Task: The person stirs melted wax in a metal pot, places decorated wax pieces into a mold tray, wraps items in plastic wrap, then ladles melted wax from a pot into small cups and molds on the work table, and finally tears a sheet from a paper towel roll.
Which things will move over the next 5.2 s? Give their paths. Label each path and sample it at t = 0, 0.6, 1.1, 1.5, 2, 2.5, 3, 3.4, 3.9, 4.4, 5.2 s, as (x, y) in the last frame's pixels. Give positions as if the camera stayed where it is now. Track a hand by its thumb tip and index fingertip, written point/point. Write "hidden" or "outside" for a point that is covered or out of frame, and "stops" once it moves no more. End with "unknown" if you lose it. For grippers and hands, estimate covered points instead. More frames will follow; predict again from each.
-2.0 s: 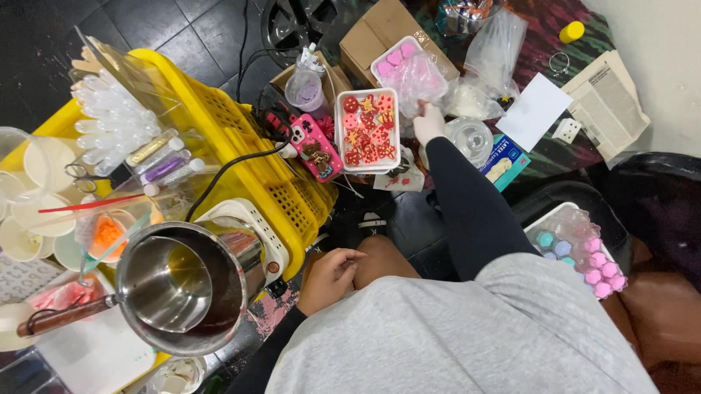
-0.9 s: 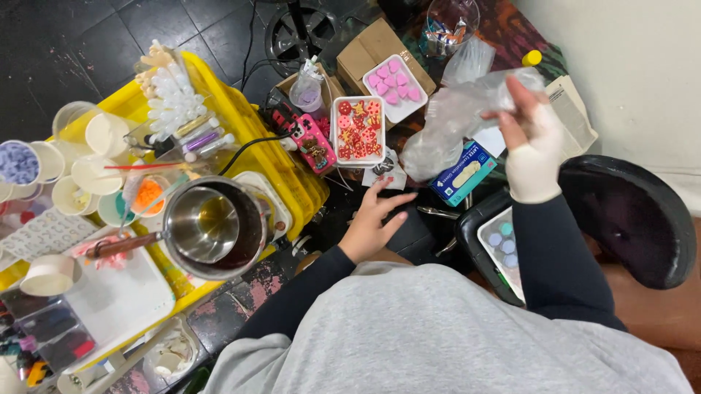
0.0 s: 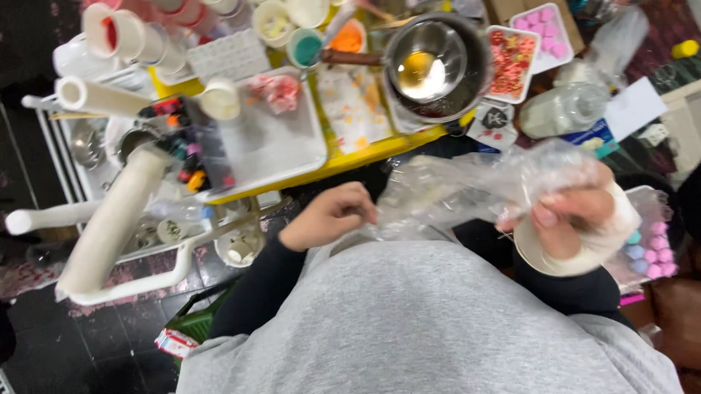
clear plastic bag: (466, 188) (251, 179) (250, 173) (261, 173) (264, 171) (243, 170) (248, 176) (248, 186) (253, 182) (263, 153) (235, 182)
white paper cup: (219, 98) (219, 98) (219, 98) (219, 98) (219, 98) (219, 98) (219, 98) (219, 98) (219, 98) (219, 98) (187, 111)
small clear plastic mold: hidden hidden hidden hidden hidden hidden (155, 108) (205, 148) (154, 149) stops
left hand: (361, 224)/(370, 223) (202, 209)/(167, 165) (213, 214)/(155, 161) (219, 221)/(172, 170) (211, 227)/(192, 178) (200, 234)/(194, 182) (233, 245)/(237, 239) (233, 238)/(238, 233) (233, 231)/(237, 218) (219, 223)/(216, 192) (212, 227)/(209, 199)
right hand: (536, 212)/(544, 209) (322, 152)/(304, 135) (290, 160)/(282, 133) (281, 173)/(257, 166) (281, 164)/(267, 149) (270, 160)/(259, 150) (205, 122)/(199, 92) (233, 164)/(230, 141) (225, 141)/(224, 129) (265, 206)/(251, 188) (227, 132)/(206, 117)

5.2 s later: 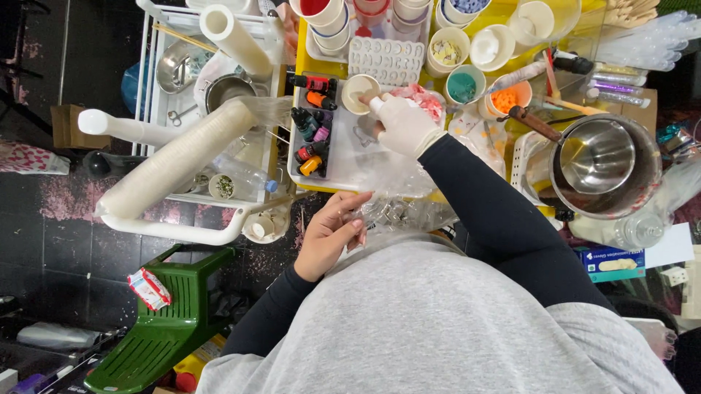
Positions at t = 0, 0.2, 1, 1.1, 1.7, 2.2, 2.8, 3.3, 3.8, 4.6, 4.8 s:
clear plastic bag: (403, 192) (404, 189) (410, 188) (411, 189) (435, 169) (418, 177) (413, 187) (409, 196) (414, 173) (414, 180) (414, 182)
white paper cup: (359, 94) (361, 90) (388, 35) (388, 35) (388, 35) (388, 35) (388, 35) (388, 35) hidden hidden hidden
small clear plastic mold: hidden hidden hidden hidden hidden hidden (431, 140) (370, 132) (368, 138) stops
left hand: (359, 223)/(369, 196) (357, 217)/(367, 190) (358, 215)/(365, 182) (357, 216)/(360, 172) (349, 220)/(363, 168) (343, 216)/(350, 172) (377, 234)/(380, 212) (385, 230)/(393, 221) (346, 193)/(356, 186) (343, 198)/(353, 178) (343, 197)/(353, 177)
right hand: (378, 128)/(366, 105) (381, 130)/(362, 107) (414, 91)/(401, 69) (428, 129)/(421, 123) (405, 183)/(401, 162) (420, 196)/(421, 189) (406, 162)/(430, 142) (369, 153)/(376, 136) (406, 219)/(393, 209) (400, 201)/(400, 186) (402, 197)/(411, 185)

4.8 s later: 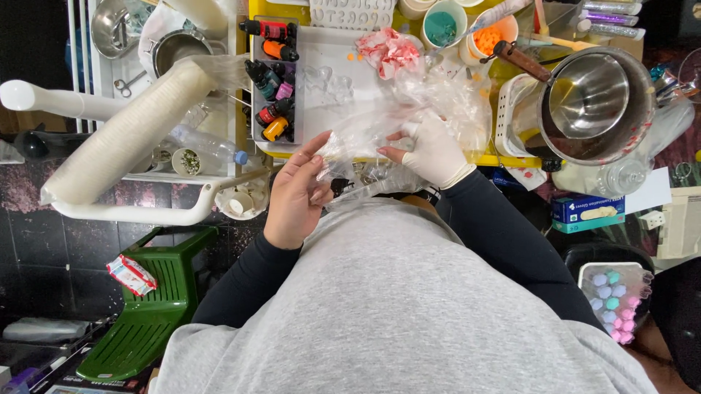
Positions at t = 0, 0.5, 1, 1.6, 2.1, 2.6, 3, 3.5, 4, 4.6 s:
clear plastic bag: (394, 137) (402, 132) (395, 131) (390, 144) (384, 158) (382, 155) (399, 127) (397, 131) (393, 140) (386, 165)
small clear plastic mold: hidden hidden hidden hidden hidden hidden hidden hidden (396, 162) (341, 116)
left hand: (318, 159)/(327, 136) (324, 172)/(335, 168) (313, 171)/(322, 167) (309, 162)/(318, 157) (339, 201)/(353, 204) (325, 172)/(341, 165) (318, 183)/(338, 153) (311, 187)/(328, 155) (308, 182)/(325, 154) (347, 210)/(368, 208)
right hand: (383, 156)/(392, 142) (398, 170)/(390, 163) (375, 188)/(354, 174) (393, 163)/(374, 142) (360, 114)/(357, 97) (364, 98)/(358, 69) (367, 179)/(365, 173) (363, 176)/(364, 172) (407, 170)/(404, 171) (344, 132)/(349, 124)

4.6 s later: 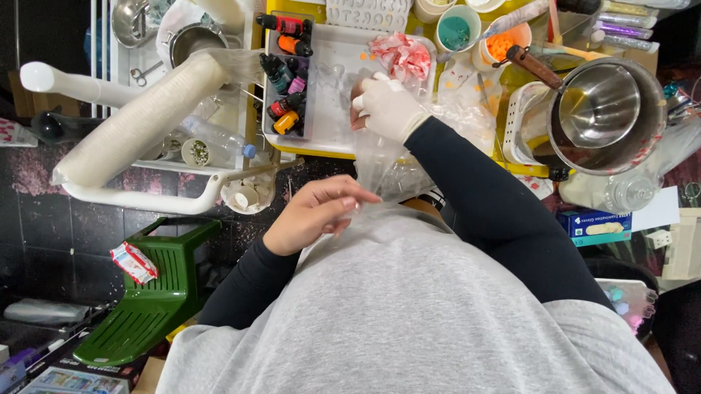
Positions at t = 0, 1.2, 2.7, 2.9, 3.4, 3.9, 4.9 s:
clear plastic bag: (396, 162) (423, 137) (403, 154) (395, 159) (392, 157) (414, 133) (409, 146)
small clear plastic mold: (353, 115) (342, 103) stops
left hand: (355, 205)/(376, 204) (351, 202)/(380, 154) (366, 201)/(391, 200) (364, 200)/(389, 199) (359, 195)/(383, 192) (341, 192)/(367, 158) (326, 192)/(353, 152)
right hand: (354, 130)/(360, 122) (407, 199)/(397, 169) (376, 119)/(381, 103) (355, 122)/(364, 111) (365, 91)/(372, 82) (402, 188)/(397, 162) (403, 174)/(414, 166)

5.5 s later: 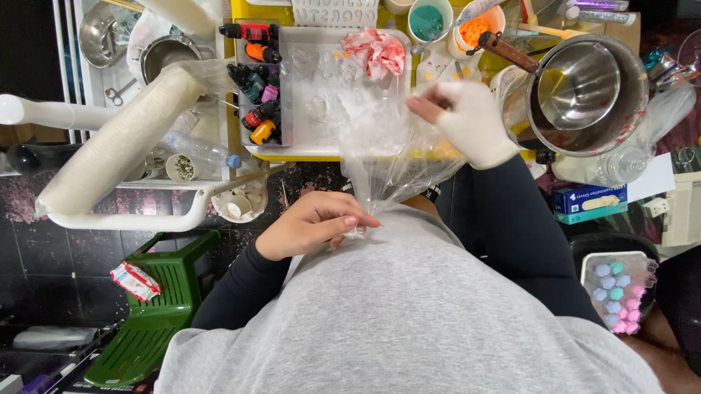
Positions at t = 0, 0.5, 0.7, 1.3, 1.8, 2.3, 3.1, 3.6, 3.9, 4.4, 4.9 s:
clear plastic bag: (396, 151) (376, 160) (381, 158) (408, 138) (412, 145) (400, 140) (412, 137) (384, 153) (381, 155) (416, 137) (414, 132)
small clear plastic mold: (414, 98) (359, 99) (350, 101) (350, 101) (350, 101) (350, 101) (350, 101) (350, 101) hidden hidden hidden
left hand: (354, 220)/(375, 224) (351, 212)/(370, 215) (336, 199)/(359, 178) (328, 196)/(359, 145) (322, 191)/(340, 130) (316, 187)/(330, 122) (356, 196)/(377, 203) (356, 197)/(363, 215) (345, 199)/(354, 191) (330, 179)/(333, 178) (318, 163)/(333, 125)
right hand: (410, 105)/(418, 107) (363, 91)/(377, 77) (366, 77)/(379, 82) (405, 186)/(416, 168) (425, 153)/(440, 136) (385, 160)/(375, 134) (440, 204)/(452, 186) (377, 115)/(392, 97) (369, 109)/(382, 95) (403, 182)/(391, 169) (427, 149)/(442, 105)

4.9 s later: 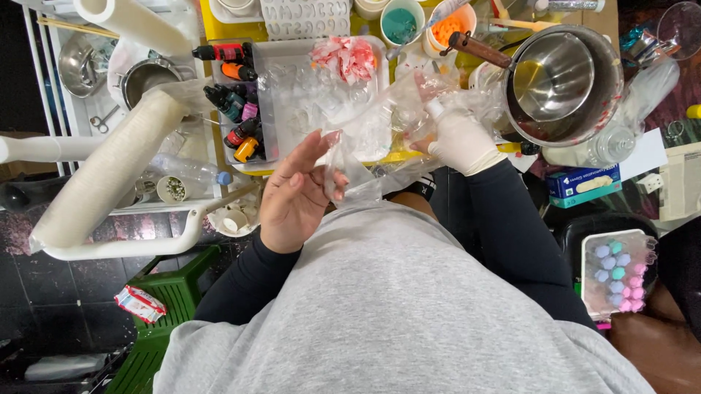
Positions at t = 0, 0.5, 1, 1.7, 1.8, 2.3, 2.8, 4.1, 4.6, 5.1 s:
clear plastic bag: (396, 134) (396, 136) (410, 137) (374, 168) (370, 168) (367, 161) (394, 137) (393, 143) (393, 146) (387, 145)
left hand: (300, 173)/(313, 134) (300, 182)/(321, 138) (321, 181)/(345, 148) (334, 202)/(357, 204) (331, 201)/(353, 202) (306, 188)/(325, 178) (270, 190)/(287, 176) (280, 172)/(292, 165) (279, 169)/(291, 162) (268, 181)/(281, 178)
right hand: (413, 148)/(424, 104) (408, 144)/(405, 108) (398, 156)/(400, 124) (352, 130)/(359, 107) (347, 134)/(354, 111) (348, 101)/(360, 86) (418, 138)/(414, 119) (413, 147)/(417, 119) (434, 105)/(411, 102) (406, 141)/(404, 126)

